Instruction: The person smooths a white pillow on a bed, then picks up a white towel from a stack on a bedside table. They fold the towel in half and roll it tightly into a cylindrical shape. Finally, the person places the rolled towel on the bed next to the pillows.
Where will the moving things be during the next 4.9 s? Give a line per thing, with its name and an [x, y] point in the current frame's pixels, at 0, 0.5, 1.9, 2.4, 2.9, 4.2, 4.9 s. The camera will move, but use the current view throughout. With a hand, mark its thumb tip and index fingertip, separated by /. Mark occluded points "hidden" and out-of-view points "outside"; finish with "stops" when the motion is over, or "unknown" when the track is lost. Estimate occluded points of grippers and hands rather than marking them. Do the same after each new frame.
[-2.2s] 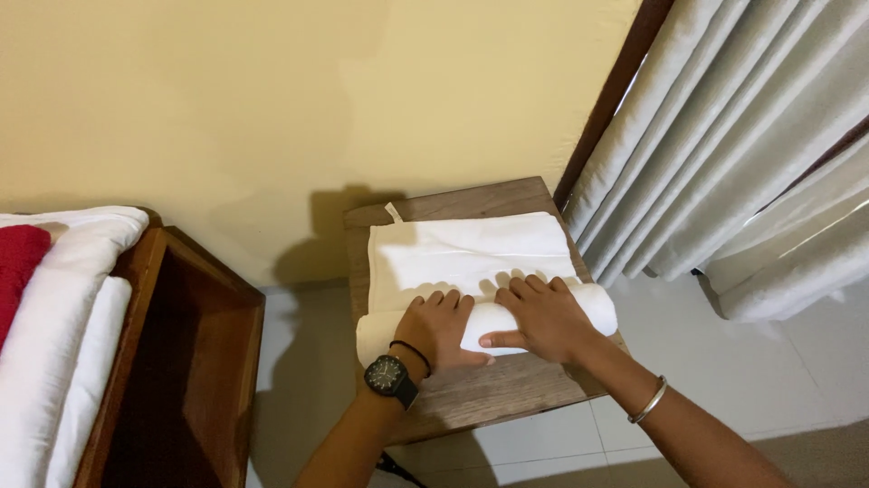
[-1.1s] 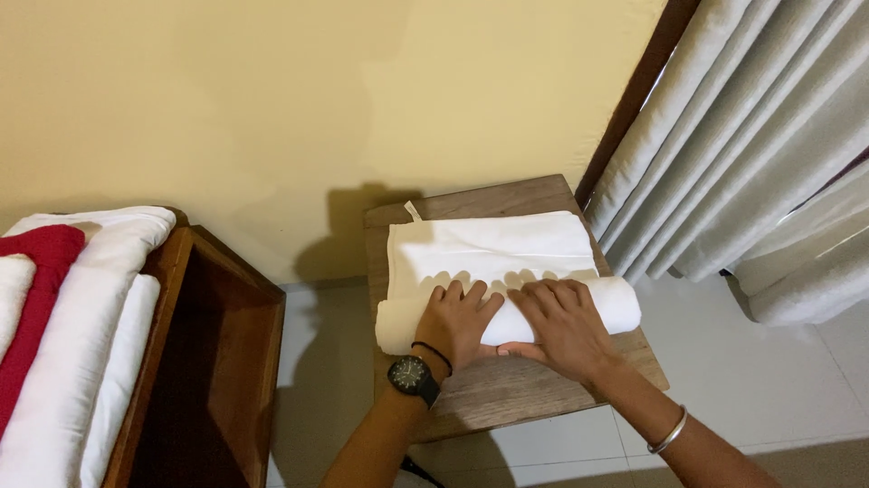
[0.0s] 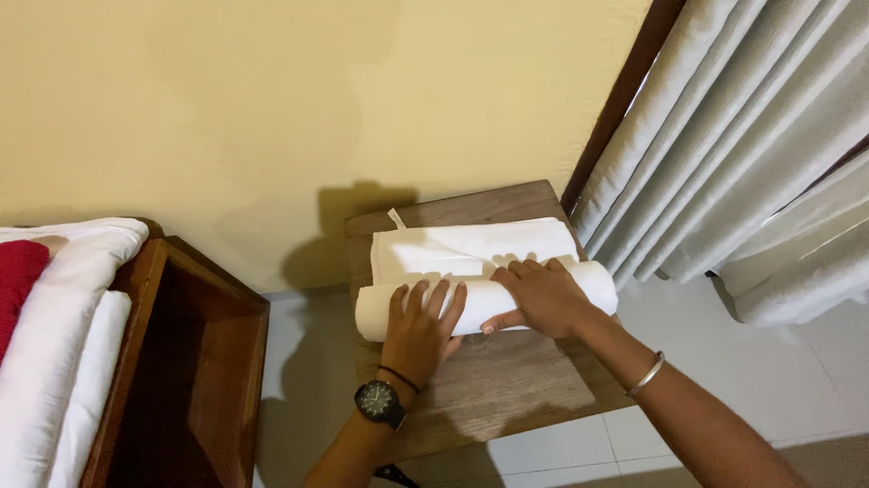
white towel with hanging loop: [482, 283] [482, 283] [479, 284] [481, 345] [486, 364] [482, 349] [475, 336]
left hand: [456, 328]/[459, 285] [470, 324]/[458, 274] [440, 317]/[446, 273] [439, 380]/[444, 331] [450, 410]/[448, 343] [493, 377]/[468, 320] [484, 366]/[468, 304]
right hand: [485, 329]/[498, 284] [486, 329]/[487, 271] [499, 323]/[492, 267] [503, 382]/[495, 327] [500, 408]/[503, 336] [482, 388]/[483, 318] [475, 320]/[494, 312]

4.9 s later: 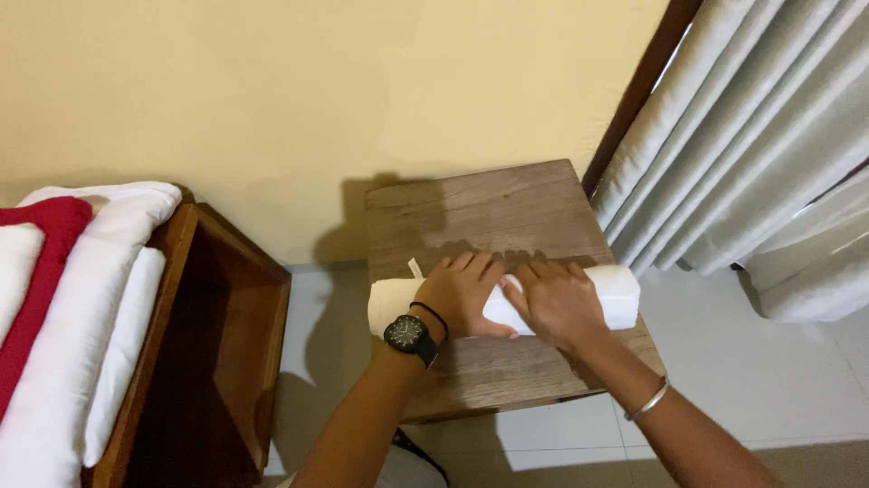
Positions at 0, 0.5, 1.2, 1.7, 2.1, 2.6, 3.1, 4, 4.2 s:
white towel with hanging loop: [504, 302] [511, 291] [504, 284] [503, 281] [500, 280] [501, 278] [507, 267] stops
left hand: [512, 332]/[498, 269] [473, 327]/[479, 260] [476, 316]/[462, 267] [486, 318]/[458, 265] [495, 317]/[456, 265] [496, 313]/[462, 259] [487, 316]/[462, 252] [492, 312]/[456, 261] [493, 311]/[456, 260]
right hand: [504, 286]/[524, 279] [510, 255]/[535, 277] [467, 281]/[468, 256] [550, 251]/[555, 233] [508, 243]/[501, 234] [498, 252]/[507, 242] [533, 229]/[536, 223] [533, 233]/[530, 224] [536, 227]/[534, 214]

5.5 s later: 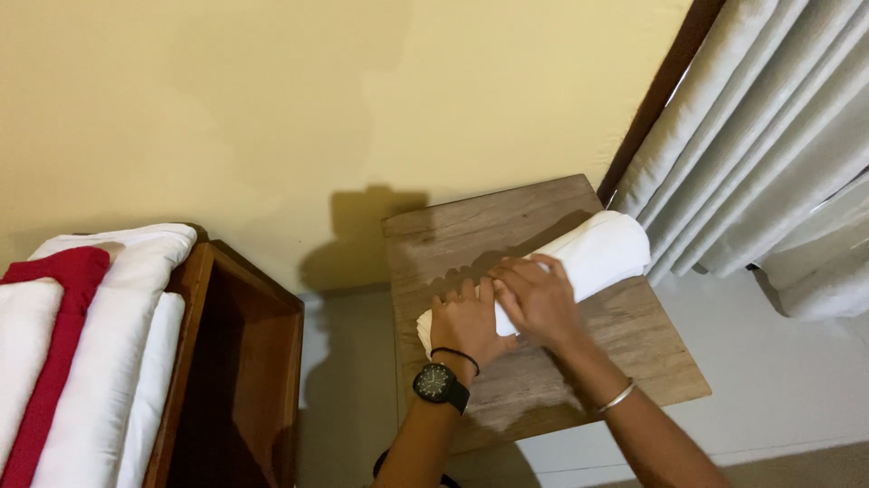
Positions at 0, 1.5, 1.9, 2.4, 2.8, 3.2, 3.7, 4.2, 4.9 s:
white towel with hanging loop: [534, 285] [506, 312] [505, 302] [509, 307] [503, 312] stops
left hand: [521, 336]/[480, 284] [496, 355]/[469, 299] [470, 350]/[460, 300] [466, 345]/[459, 310] [482, 357]/[465, 301] [476, 355]/[458, 312] [478, 356]/[449, 302] [524, 304]/[494, 258] [478, 340]/[464, 284]
right hand: [497, 281]/[494, 275] [509, 348]/[491, 290] [484, 341]/[476, 282] [477, 301]/[476, 294] [544, 262]/[546, 267] [453, 291]/[444, 280] [508, 276]/[518, 278] [507, 276]/[516, 270] [513, 265]/[519, 270]

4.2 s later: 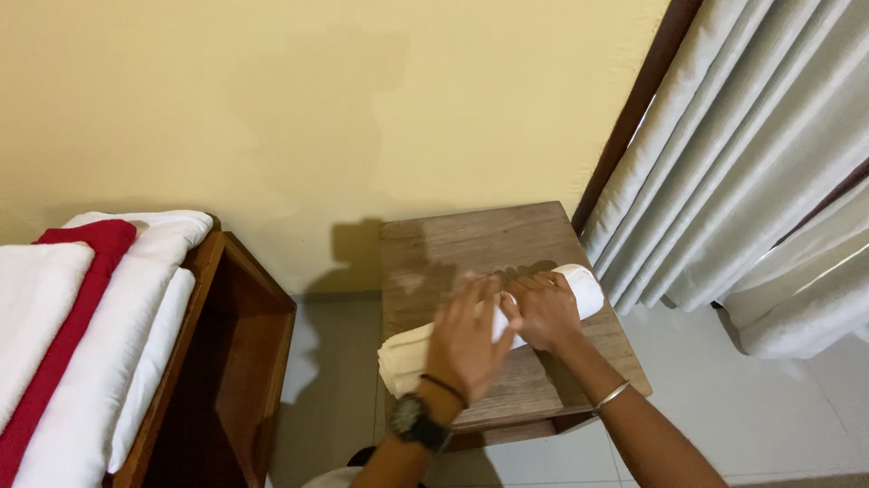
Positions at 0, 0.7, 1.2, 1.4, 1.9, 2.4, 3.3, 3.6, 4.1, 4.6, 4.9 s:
left hand: [515, 324]/[489, 278] [471, 358]/[460, 301] [473, 378]/[454, 325] [466, 372]/[448, 323] [480, 372]/[456, 315] [480, 374]/[457, 315] [476, 372]/[456, 309] [521, 365]/[480, 283] [514, 366]/[494, 296] [455, 382]/[436, 313] [456, 377]/[442, 322]
right hand: [502, 296]/[512, 292] [508, 286]/[514, 292] [482, 320]/[490, 315] [461, 334]/[463, 316] [477, 320]/[488, 313] [542, 278]/[541, 273] [524, 294]/[528, 294] [525, 292]/[528, 292] [525, 298]/[529, 300] [526, 293]/[529, 299] [513, 301]/[516, 284]

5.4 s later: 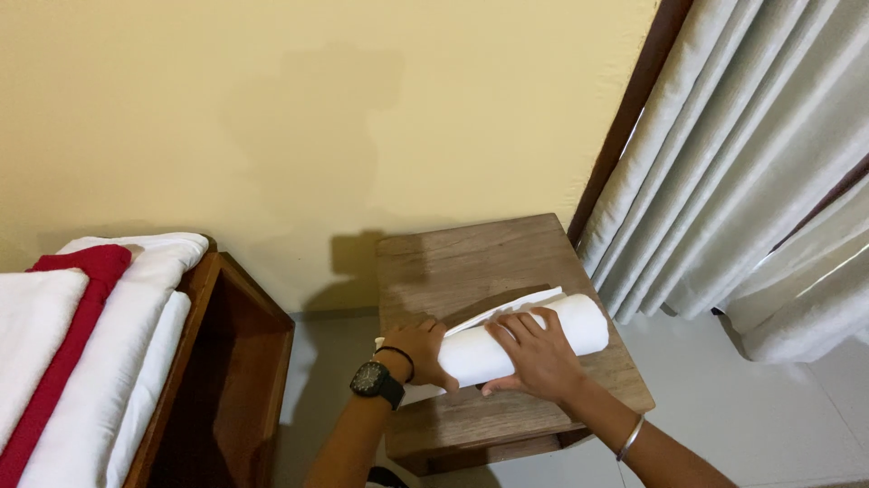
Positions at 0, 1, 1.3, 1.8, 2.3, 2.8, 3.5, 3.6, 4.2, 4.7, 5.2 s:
white towel with hanging loop: [492, 347] [484, 334] [482, 332] [484, 330] [484, 330] [485, 338] [483, 338] [485, 338] [490, 339] [503, 354] [505, 373]
left hand: [450, 395]/[438, 338] [460, 372]/[454, 316] [474, 368]/[450, 321] [483, 365]/[448, 321] [481, 364]/[447, 317] [480, 368]/[446, 325] [529, 366]/[518, 299] [525, 355]/[520, 294] [511, 364]/[482, 319] [517, 397]/[491, 335] [517, 402]/[496, 369]
right hand: [480, 397]/[488, 321] [474, 342]/[477, 314] [459, 325]/[461, 315] [534, 291]/[544, 300] [455, 305]/[469, 324] [516, 301]/[528, 315] [520, 300]/[528, 311] [520, 301]/[528, 310] [515, 308]/[524, 302] [516, 403]/[515, 327] [528, 417]/[503, 346]

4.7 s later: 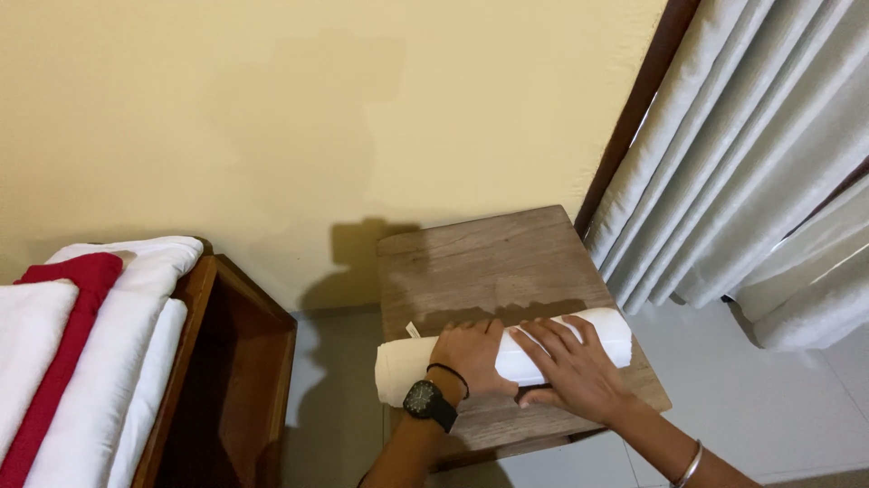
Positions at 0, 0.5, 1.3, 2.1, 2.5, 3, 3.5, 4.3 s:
white towel with hanging loop: [504, 357] [507, 375] [492, 386] [343, 293] [211, 271] [87, 392] outside hidden
left hand: [519, 400]/[491, 337] [519, 406]/[497, 372] [501, 396]/[491, 388] [283, 292]/[341, 294] [158, 318]/[187, 283] [134, 436]/[74, 410] outside unknown
right hand: [518, 406]/[515, 329] [531, 419]/[504, 348] [521, 404]/[485, 349] [410, 363]/[401, 275] [257, 370]/[296, 296] outside/[185, 382] outside/[64, 474] outside

